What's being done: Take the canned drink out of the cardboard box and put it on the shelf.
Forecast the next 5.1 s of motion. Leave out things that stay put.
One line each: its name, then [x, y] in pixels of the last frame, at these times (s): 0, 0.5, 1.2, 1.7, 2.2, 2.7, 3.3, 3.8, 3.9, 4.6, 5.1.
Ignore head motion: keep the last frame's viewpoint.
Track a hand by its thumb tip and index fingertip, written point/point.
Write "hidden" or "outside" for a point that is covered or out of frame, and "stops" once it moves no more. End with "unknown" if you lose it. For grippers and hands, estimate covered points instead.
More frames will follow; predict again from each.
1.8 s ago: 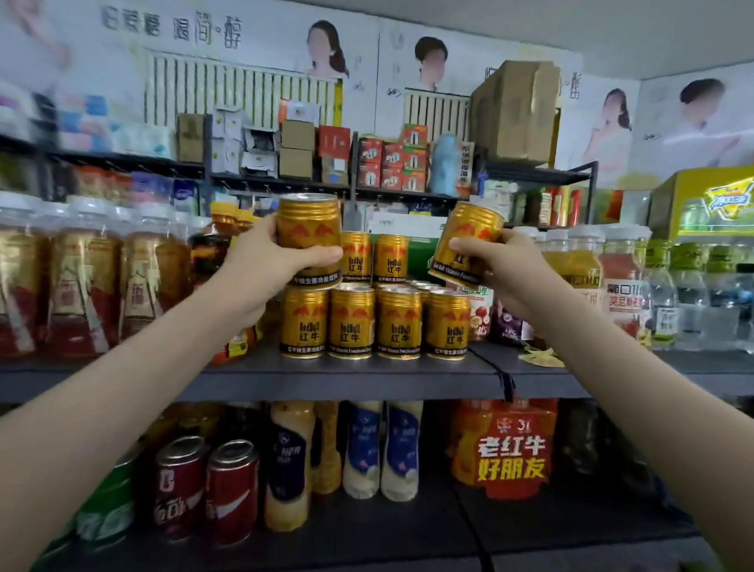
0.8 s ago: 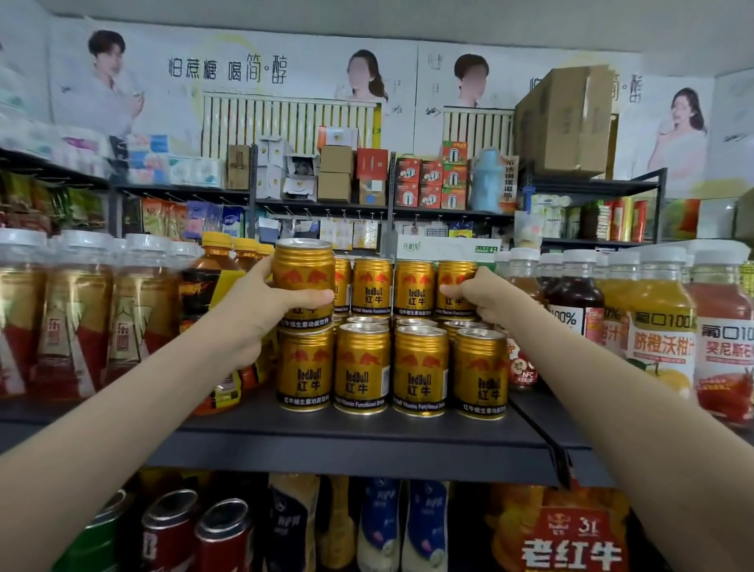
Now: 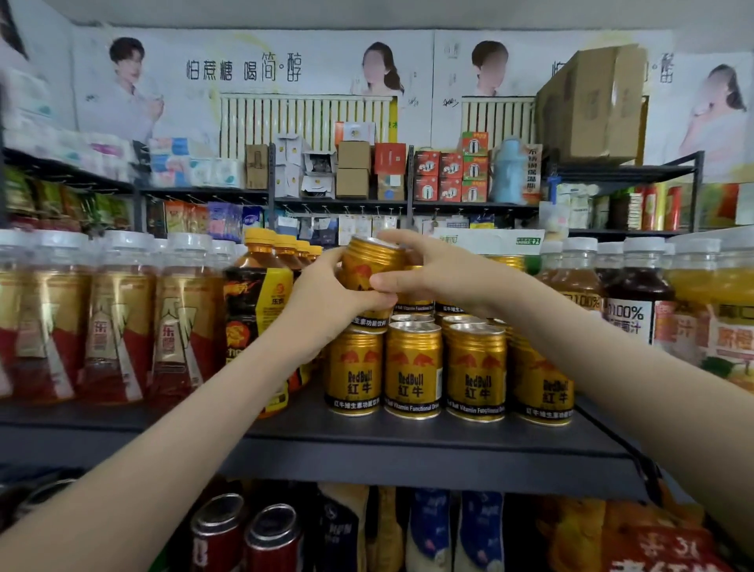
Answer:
left hand: [398, 294]/[372, 253] [355, 362]/[367, 330] [349, 401]/[363, 345] [319, 430]/[324, 378] unknown
right hand: [367, 281]/[370, 239] [363, 272]/[371, 241] [375, 298]/[344, 243] [369, 301]/[375, 252] outside unknown

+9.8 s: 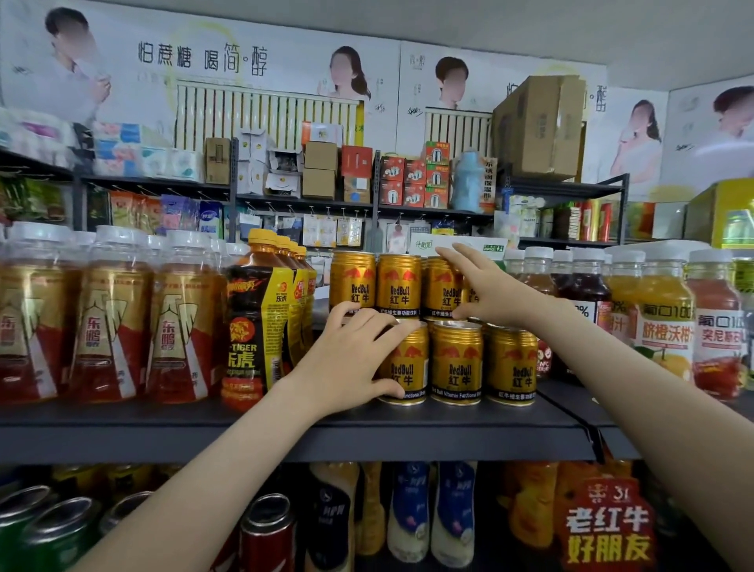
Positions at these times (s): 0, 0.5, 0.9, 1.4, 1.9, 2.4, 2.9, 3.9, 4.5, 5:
left hand: [404, 392]/[414, 319] [341, 489]/[331, 439] unknown
right hand: [450, 315]/[436, 246] [355, 500]/[345, 425] outside unknown

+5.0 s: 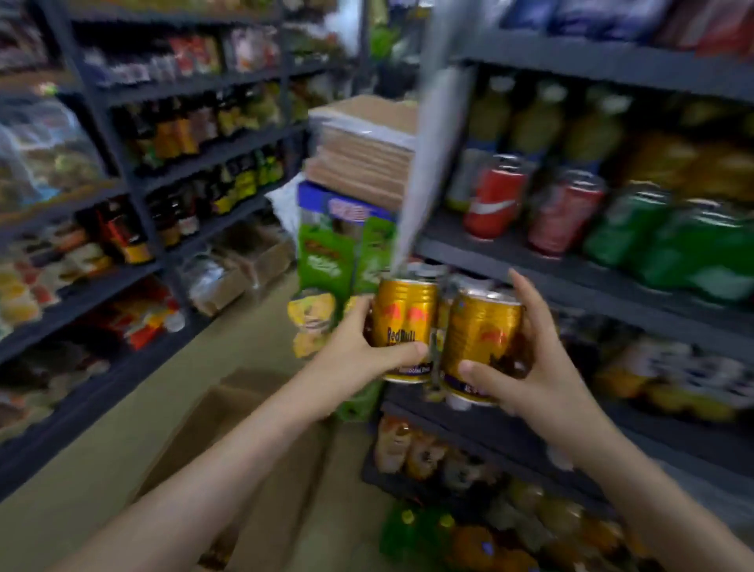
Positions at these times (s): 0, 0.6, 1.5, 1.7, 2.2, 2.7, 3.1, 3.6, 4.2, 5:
gold Red Bull can: [404, 328] hidden hidden outside outside outside outside hidden hidden hidden
gold Red Bull can: [481, 343] hidden outside outside outside outside outside outside hidden hidden

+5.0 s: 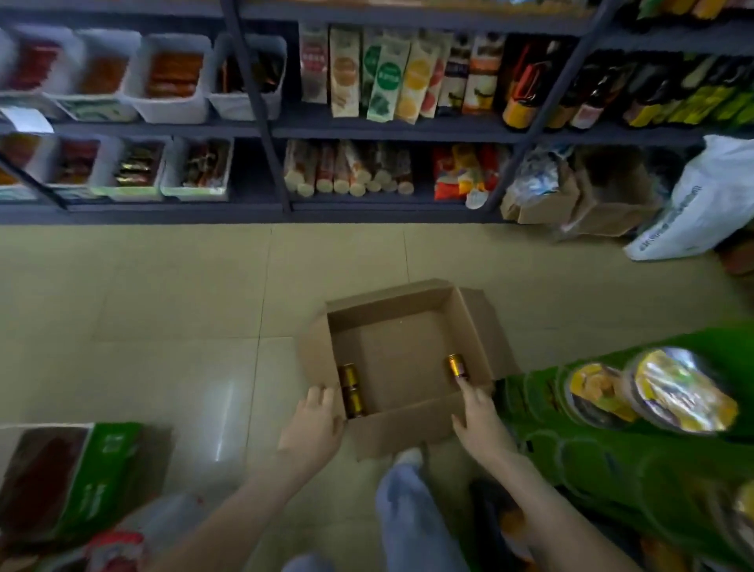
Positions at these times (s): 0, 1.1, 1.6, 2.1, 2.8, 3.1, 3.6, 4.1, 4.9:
gold Red Bull can: [457, 367] [449, 362] [367, 349] [308, 354] [312, 337] [372, 268] outside hidden hidden
gold Red Bull can: [348, 376] [348, 376] [348, 376] [348, 376] [372, 339] [425, 281] hidden hidden hidden
left hand: [341, 411]/[335, 382] [381, 380]/[372, 363] [375, 361]/[361, 337] [319, 356]/[305, 345] [324, 341]/[310, 326] [382, 271]/[371, 262] unknown
right hand: [455, 412]/[461, 373] [442, 371]/[448, 356] [363, 355]/[365, 335] [364, 350]/[371, 336] [360, 342]/[378, 319] [409, 271]/[433, 260] unknown

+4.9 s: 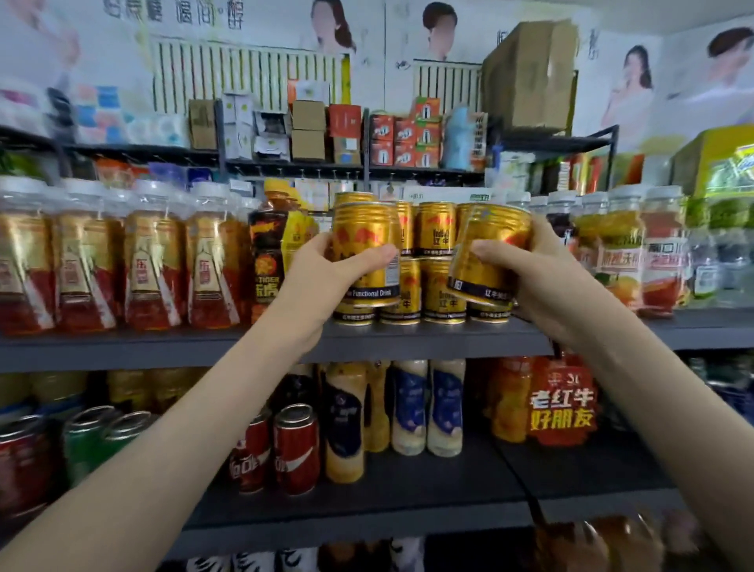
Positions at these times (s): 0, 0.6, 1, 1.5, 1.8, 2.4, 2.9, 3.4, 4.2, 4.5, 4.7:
gold Red Bull can: [366, 254] [358, 243] [350, 242] [339, 246] [351, 243] [458, 200] [450, 226] [448, 228] hidden hidden hidden
gold Red Bull can: [489, 254] [440, 218] [415, 225] [402, 227] [402, 227] [405, 223] [405, 223] [405, 223] [405, 223] hidden hidden
left hand: [398, 250]/[376, 232] [389, 240]/[357, 223] [380, 239]/[349, 217] [364, 242]/[343, 226] [378, 237]/[354, 220] [451, 207]/[433, 171] [423, 239]/[404, 187] [419, 247]/[401, 193] [135, 497]/[112, 449] outside unknown
right hand: [469, 249]/[487, 218] [416, 211]/[445, 182] [390, 219]/[418, 195] [377, 220]/[412, 201] [386, 217]/[426, 178] [461, 191]/[456, 187] [452, 218]/[445, 214] [439, 247]/[458, 179] [171, 469]/[169, 420] outside outside

